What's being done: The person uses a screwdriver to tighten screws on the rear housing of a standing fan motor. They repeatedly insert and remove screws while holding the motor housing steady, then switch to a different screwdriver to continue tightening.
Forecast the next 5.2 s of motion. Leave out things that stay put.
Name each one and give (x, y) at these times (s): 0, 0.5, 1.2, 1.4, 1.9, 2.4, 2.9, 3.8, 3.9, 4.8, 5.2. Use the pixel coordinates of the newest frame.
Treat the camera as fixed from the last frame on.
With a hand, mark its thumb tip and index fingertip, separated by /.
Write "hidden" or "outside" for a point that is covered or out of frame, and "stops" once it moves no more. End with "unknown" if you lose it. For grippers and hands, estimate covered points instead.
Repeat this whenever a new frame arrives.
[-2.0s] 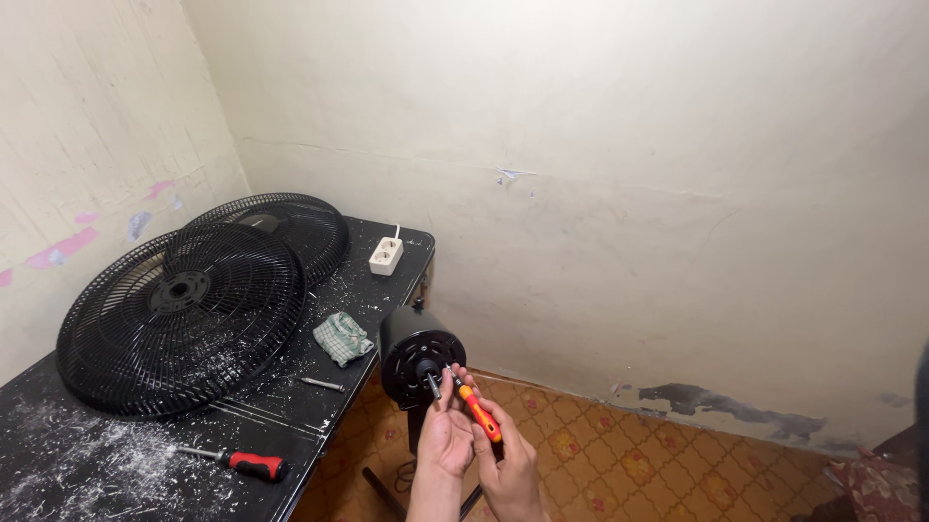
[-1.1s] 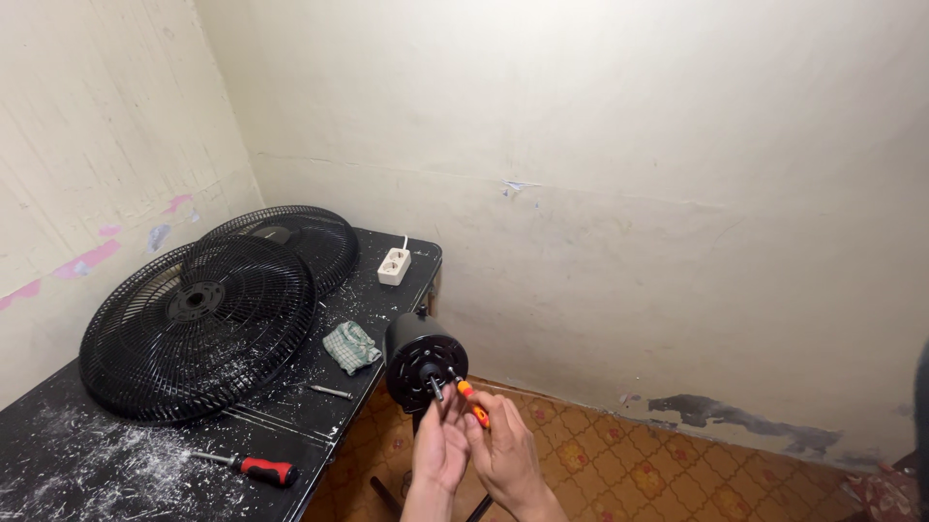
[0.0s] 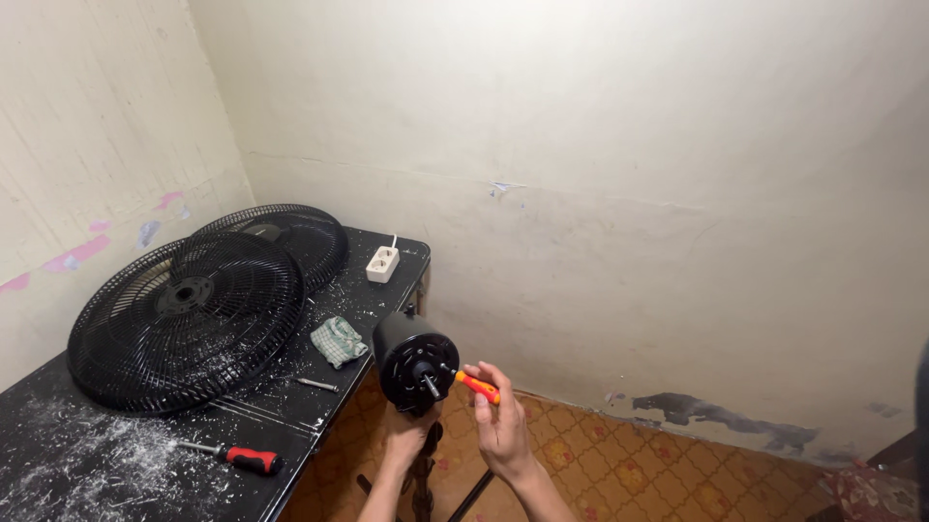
red and yellow screwdriver: (475, 384) (472, 380) (471, 380) (472, 380) (471, 377) (464, 381) (465, 384) (459, 391) stops
black standing fan with bare motor housing: (417, 381) (409, 389) (408, 405) (408, 398) (412, 396) (402, 391) (403, 397) (400, 404) stops
left hand: (441, 402)/(429, 389) (442, 413)/(420, 391) (427, 366)/(437, 355) (435, 370)/(445, 364) (438, 362)/(441, 362) (416, 338)/(422, 332) (419, 340)/(422, 334) (414, 342)/(416, 338) (413, 342)/(415, 338) (412, 344)/(415, 340) (404, 344)/(409, 338)
right hand: (479, 395)/(482, 363) (489, 393)/(477, 368) (484, 385)/(484, 370) (484, 386)/(486, 380) (477, 399)/(487, 363) (480, 400)/(485, 373) (480, 406)/(485, 380) (472, 410)/(476, 384) (473, 411)/(470, 382) (474, 403)/(467, 365) (478, 402)/(470, 363)

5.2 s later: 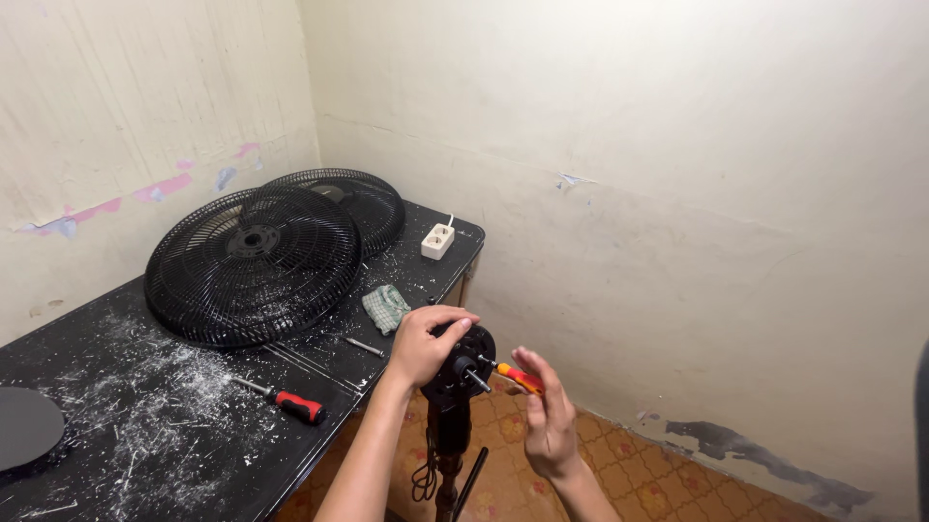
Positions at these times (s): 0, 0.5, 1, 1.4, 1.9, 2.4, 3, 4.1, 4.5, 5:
red and yellow screwdriver: (517, 377) (505, 379) (509, 381) (512, 386) (497, 377) (510, 379) (510, 388) (518, 382) (515, 387) (496, 380)
right hand: (533, 393)/(532, 354) (537, 421)/(512, 403) (513, 402)/(511, 366) (514, 397)/(513, 373) (531, 415)/(491, 386) (511, 385)/(512, 369) (510, 408)/(514, 384) (515, 396)/(526, 374) (522, 397)/(531, 384) (515, 417)/(495, 386)

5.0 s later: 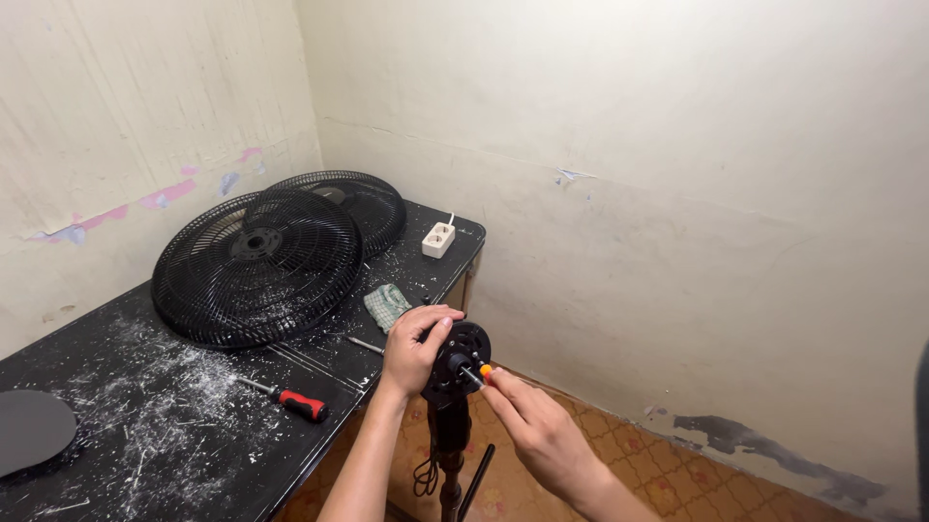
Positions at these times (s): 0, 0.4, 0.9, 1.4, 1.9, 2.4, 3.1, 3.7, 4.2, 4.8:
red and yellow screwdriver: (492, 376) (501, 367) (510, 363) (520, 366) (527, 377) (525, 378) (516, 375) (516, 373) (516, 363) (525, 352)
black standing fan with bare motor housing: (451, 380) (448, 384) (453, 378) (465, 361) (464, 367) (466, 367) (463, 369) (468, 367) (461, 364) (457, 358)
left hand: (447, 320)/(457, 315) (445, 325)/(454, 320) (454, 329)/(469, 319) (472, 388)/(482, 327) (473, 379)/(492, 340) (473, 382)/(480, 311) (475, 376)/(473, 315) (477, 375)/(477, 316) (481, 383)/(456, 313) (484, 388)/(456, 370)
right hand: (511, 413)/(491, 382) (535, 389)/(506, 368) (533, 381)/(517, 359) (530, 384)/(524, 353) (545, 385)/(535, 372) (538, 396)/(544, 375) (521, 396)/(538, 374) (532, 398)/(528, 373) (545, 393)/(531, 363) (547, 376)/(536, 349)

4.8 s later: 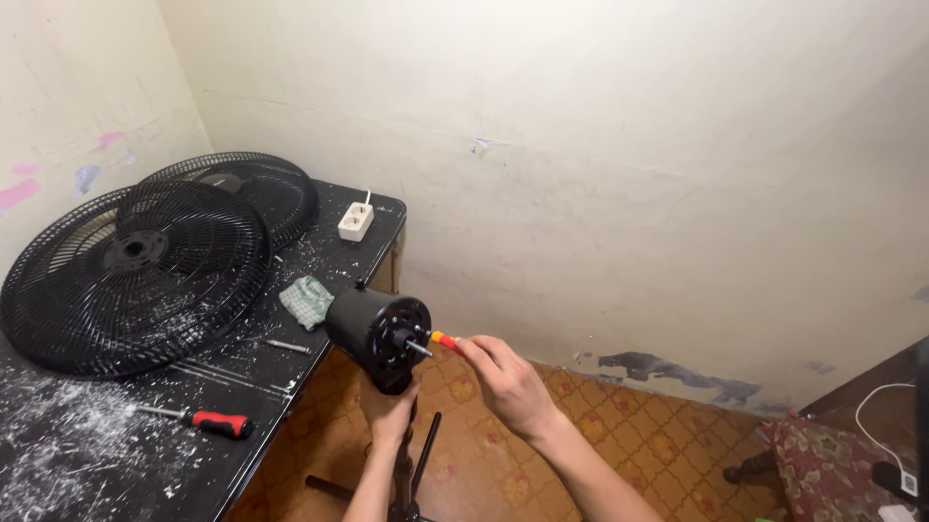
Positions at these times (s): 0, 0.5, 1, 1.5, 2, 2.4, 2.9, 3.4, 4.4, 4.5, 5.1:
red and yellow screwdriver: (449, 342) (516, 334) (548, 342) (552, 333) (557, 342) (565, 345) (569, 347) (571, 345) (572, 351) (573, 352) (560, 348)
black standing fan with bare motor housing: (388, 349) (445, 337) (466, 338) (463, 338) (480, 345) (491, 331) (509, 339) (511, 340) (504, 339) stops
left hand: (419, 374)/(389, 360) (467, 361)/(443, 336) (493, 360)/(475, 341) (494, 366)/(476, 356) (506, 379)/(492, 364) (458, 363)/(447, 327) (539, 295)/(541, 278) (536, 282)/(534, 288) (519, 274)/(529, 291) stops
right hand: (473, 362)/(459, 338) (548, 360)/(532, 329) (575, 367)/(563, 335) (571, 352)/(573, 333) (575, 359)/(573, 335) (579, 365)/(581, 342) (583, 372)/(586, 343) (598, 377)/(588, 341) (583, 363)/(609, 380) (586, 362)/(606, 379) (589, 381)/(573, 348)

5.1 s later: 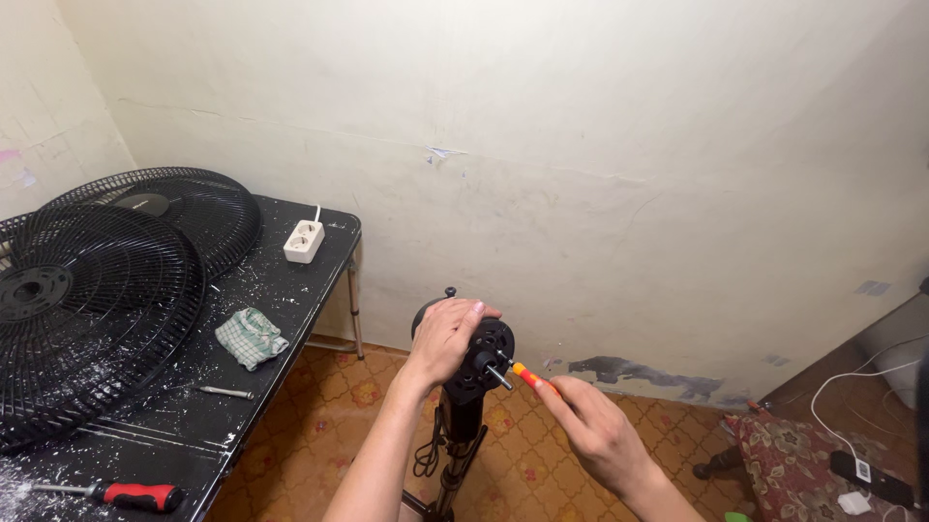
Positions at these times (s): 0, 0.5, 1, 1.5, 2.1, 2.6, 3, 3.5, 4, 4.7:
right hand: (562, 412)/(543, 379) (541, 390)/(577, 406) (540, 414)/(559, 410) (560, 413)/(547, 383) (533, 399)/(569, 419) (545, 413)/(557, 389) (576, 419)/(552, 371) (549, 399)/(569, 420) (552, 411)/(562, 388) (539, 407)/(558, 383)

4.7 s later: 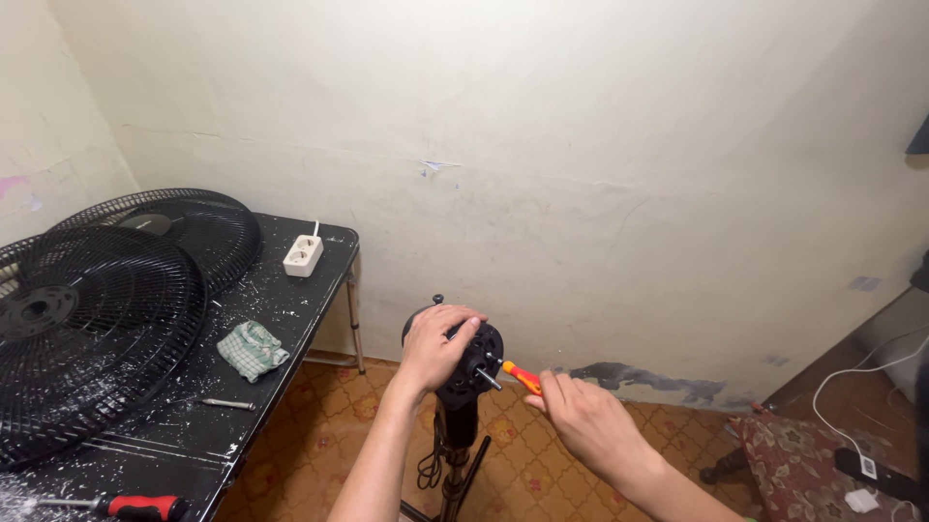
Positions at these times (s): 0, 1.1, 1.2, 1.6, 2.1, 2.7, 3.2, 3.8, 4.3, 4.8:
red and yellow screwdriver: (523, 377) (516, 361) (517, 358) (529, 366) (526, 374) (515, 374) (523, 376) (517, 379) (518, 380) (527, 384)
black standing fan with bare motor housing: (462, 377) (464, 357) (465, 357) (457, 363) (451, 367) stops
left hand: (475, 320)/(478, 321) (489, 400)/(443, 358) (489, 403)/(455, 369) (482, 402)/(461, 372) (478, 405)/(453, 373) stops
right hand: (533, 403)/(551, 379) (537, 385)/(520, 358) (544, 385)/(522, 353) (526, 380)/(557, 380) (527, 387)/(549, 386) (515, 394)/(533, 372) (535, 374)/(557, 399) (548, 412)/(522, 372) (527, 406)/(536, 371) (537, 399)/(562, 406)

